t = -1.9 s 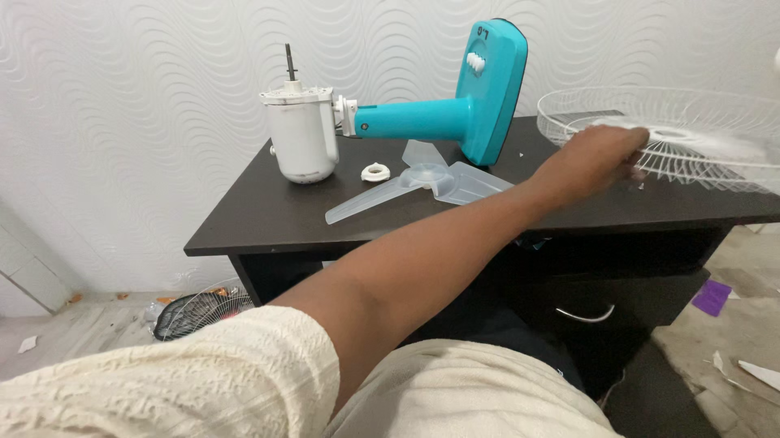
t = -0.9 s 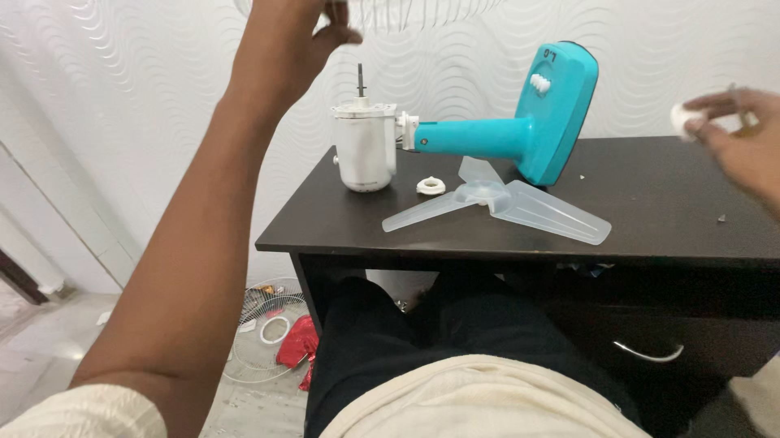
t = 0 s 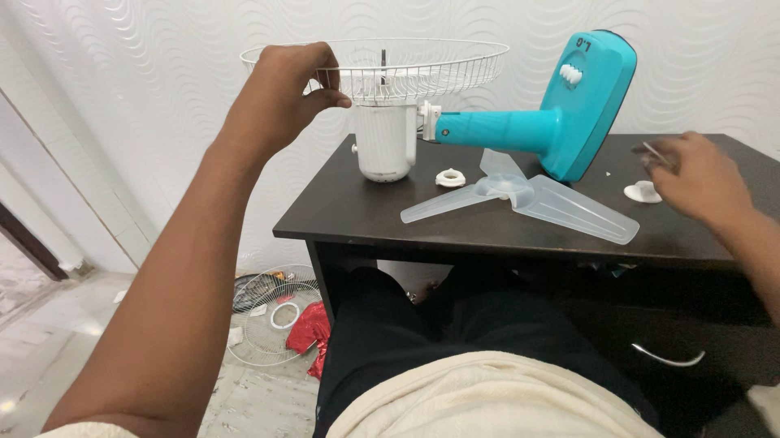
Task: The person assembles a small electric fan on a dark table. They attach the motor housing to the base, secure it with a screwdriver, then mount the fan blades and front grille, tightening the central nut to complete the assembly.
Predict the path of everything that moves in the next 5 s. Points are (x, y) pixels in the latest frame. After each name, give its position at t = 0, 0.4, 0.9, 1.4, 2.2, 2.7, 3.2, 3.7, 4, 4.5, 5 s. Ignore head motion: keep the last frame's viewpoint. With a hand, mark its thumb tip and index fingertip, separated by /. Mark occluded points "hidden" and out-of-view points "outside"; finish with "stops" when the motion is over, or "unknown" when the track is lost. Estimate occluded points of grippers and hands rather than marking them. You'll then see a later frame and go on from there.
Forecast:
white wire fan grille: (378, 71) (383, 84) (385, 87) (384, 72) (383, 85) (381, 84) (374, 86) (380, 92) (381, 102) (387, 114) (387, 114)
teal fan base with white motor: (494, 128) (494, 128) (494, 128) (494, 128) (494, 128) (494, 128) (489, 125) (503, 127) (513, 133) (509, 127) (502, 128)
white plastic ring nut: (450, 176) (450, 176) (448, 175) (444, 171) (489, 69) (444, 69) (461, 51) (527, 60) (490, 102) (438, 44) (420, 17)
yellow-handled screwdriver: (658, 155) (561, 123) (461, 159) (456, 158) (523, 34) (533, 38) (542, 43) (551, 47) (512, 92) (506, 66) (467, 65)
left hand: (350, 101)/(332, 81) (352, 111)/(335, 92) (354, 132)/(337, 96) (363, 134)/(333, 47) (382, 110)/(391, 75) (394, 125)/(357, 102) (400, 135)/(360, 96) (416, 143)/(383, 110) (415, 149)/(367, 113) stops
right hand: (647, 165)/(653, 152) (545, 135)/(544, 127) (450, 185)/(457, 167) (455, 185)/(456, 174) (504, 89)/(501, 88) (452, 111)/(461, 77) (467, 92)/(475, 69) (533, 83)/(559, 74) (491, 136)/(516, 122) (430, 38)/(443, 59) (413, 18)/(418, 28)

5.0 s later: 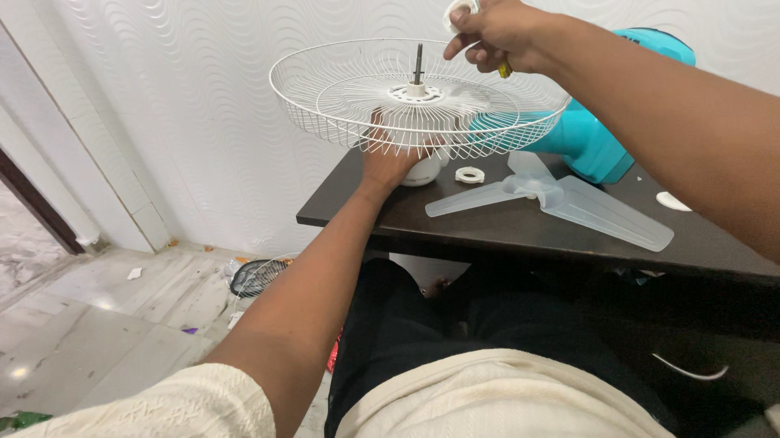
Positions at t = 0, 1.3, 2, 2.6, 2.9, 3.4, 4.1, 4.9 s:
white plastic ring nut: (461, 15) (415, 88) (417, 90) (416, 90) (419, 93) stops
yellow-handled screwdriver: (502, 66) (451, 79) (455, 70) (473, 90) (475, 92) (479, 95) stops
left hand: (437, 144)/(389, 108) (415, 66)/(407, 62) (411, 93)/(394, 87) (397, 81)/(405, 72) (403, 90)/(405, 69) (405, 91)/(404, 67) (404, 84)/(404, 69) (406, 88)/(408, 73)
right hand: (451, 15)/(455, 25) (413, 102)/(416, 91) (427, 95)/(418, 78) (432, 54)/(430, 83) (433, 47)/(449, 79) (436, 47)/(450, 80) (437, 45)/(450, 84) (440, 49)/(444, 88)

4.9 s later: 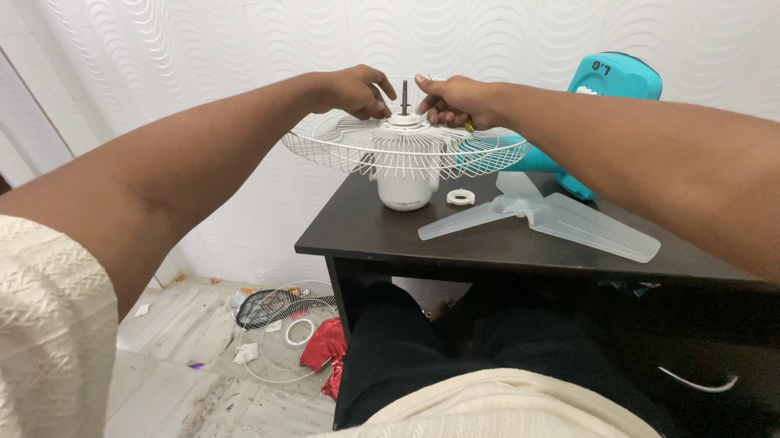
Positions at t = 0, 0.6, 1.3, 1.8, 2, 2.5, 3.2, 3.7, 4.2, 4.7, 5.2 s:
left hand: (390, 113)/(392, 99) (389, 119)/(390, 100) (393, 114)/(386, 98) (390, 123)/(389, 101) (395, 111)/(392, 100) (387, 118)/(394, 102) (395, 126)/(389, 88) (385, 115)/(389, 82) stops
right hand: (419, 75)/(426, 111) (420, 77)/(420, 111) (420, 75)/(428, 113) (420, 78)/(419, 112) (419, 80)/(422, 115) (415, 82)/(416, 115) (403, 86)/(400, 114) (403, 77)/(422, 121) (412, 74)/(428, 122) (402, 79)/(403, 115) (404, 74)/(420, 120)

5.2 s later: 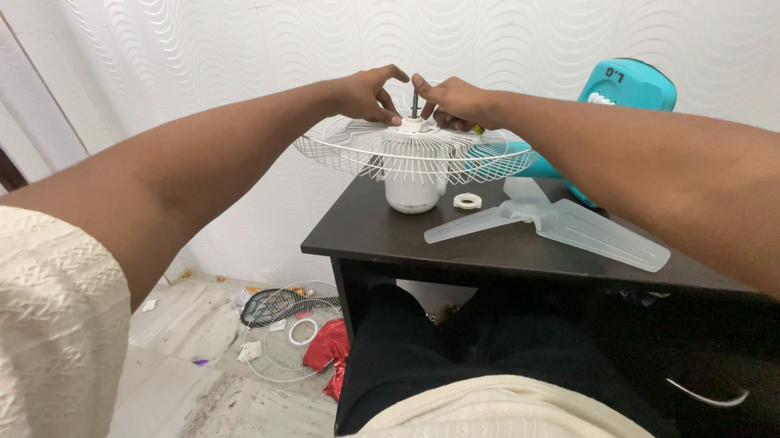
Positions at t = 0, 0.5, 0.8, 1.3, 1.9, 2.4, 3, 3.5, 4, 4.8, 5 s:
white round blade cap: hidden hidden hidden hidden (668, 222) (668, 222) (668, 222) (668, 222) (668, 222) (660, 211) (687, 104)
yellow-handled screwdriver: (474, 127) (476, 127) (476, 129) (474, 128) (435, 107) hidden hidden (532, 43) (653, 144) (693, 189) (695, 193)
left hand: (394, 124)/(401, 80) (411, 125)/(398, 80) (408, 127)/(403, 82) (400, 122)/(401, 81) (400, 128)/(390, 71) (401, 127)/(392, 76) (393, 121)/(394, 76) (404, 66)/(401, 43) (488, 213)/(490, 208) (471, 211)/(490, 195) (503, 242)/(510, 222)
right hand: (413, 76)/(428, 122) (420, 73)/(426, 120) (421, 75)/(429, 123) (429, 71)/(427, 117) (411, 77)/(403, 114) (399, 77)/(407, 123) (397, 82)/(418, 118) (499, 69)/(508, 63) (618, 158)/(620, 153) (659, 216)/(666, 204) (691, 119)/(710, 101)

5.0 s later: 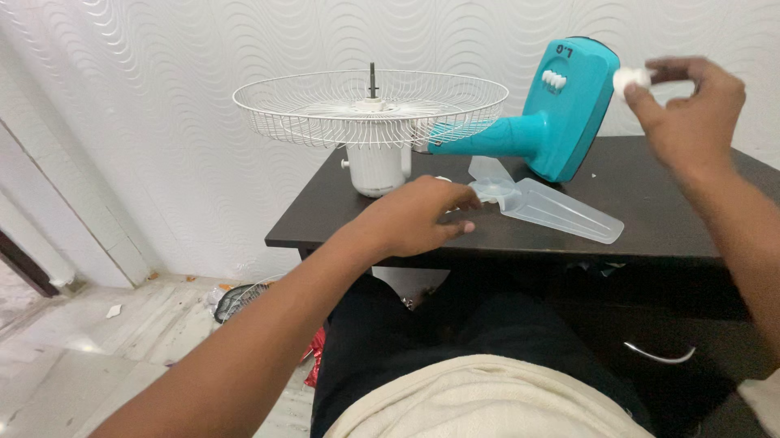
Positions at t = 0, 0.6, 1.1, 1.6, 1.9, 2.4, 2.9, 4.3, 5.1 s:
translucent three-blade propeller: (494, 191) (494, 191) (499, 196) (547, 201) (603, 73) outside (365, 58) stops
white round blade cap: (631, 82) (509, 56) (631, 211) stops
yellow-handled screwdriver: (646, 167) (652, 177) (656, 185) (683, 139) (749, 120) (645, 61) (517, 71) (493, 32) (489, 38)
left hand: (468, 227)/(474, 207) (448, 156)/(445, 145) (489, 215)/(495, 175) (532, 224)/(548, 187) (580, 104)/(599, 48) (352, 15)/(347, 2) (346, 69)/(354, 53) (346, 62)/(363, 46) (349, 66)/(364, 47)
right hand: (637, 96)/(653, 77) (519, 65)/(519, 41) (634, 217)/(641, 201) (641, 165)/(643, 157) (685, 47)/(677, 37) outside (462, 26)/(460, 5) (451, 65)/(460, 47) (450, 73)/(461, 55)

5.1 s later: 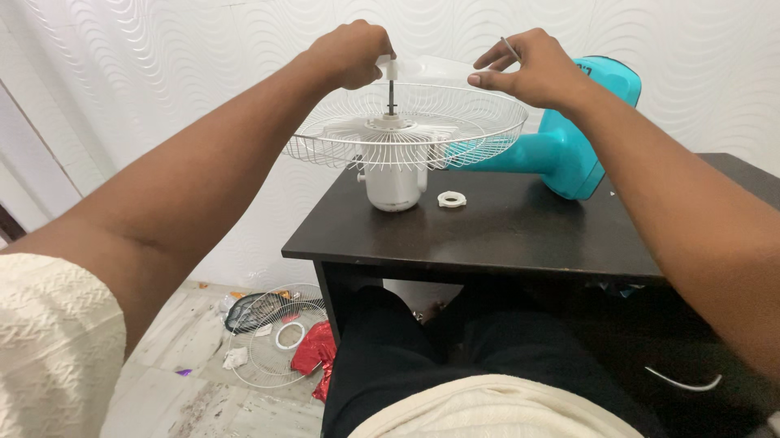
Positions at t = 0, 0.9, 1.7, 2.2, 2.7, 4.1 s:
translucent three-blade propeller: (392, 67) (394, 68) (394, 71) (396, 96) (397, 107) (397, 107)
white round blade cap: (657, 229) (657, 229) (657, 229) (657, 229) (657, 229) (552, 52)
yellow-handled screwdriver: (513, 51) (509, 51) (516, 46) (495, 79) (621, 100) hidden
left hand: (373, 75)/(388, 57) (374, 79)/(390, 60) (370, 73)/(387, 58) (379, 105)/(387, 43) (404, 7)/outside (476, 76)/(466, 69)
right hand: (473, 85)/(484, 67) (470, 83)/(484, 69) (473, 80)/(489, 64) (463, 116)/(496, 98) (573, 2)/(561, 75) (544, 64)/(565, 49)

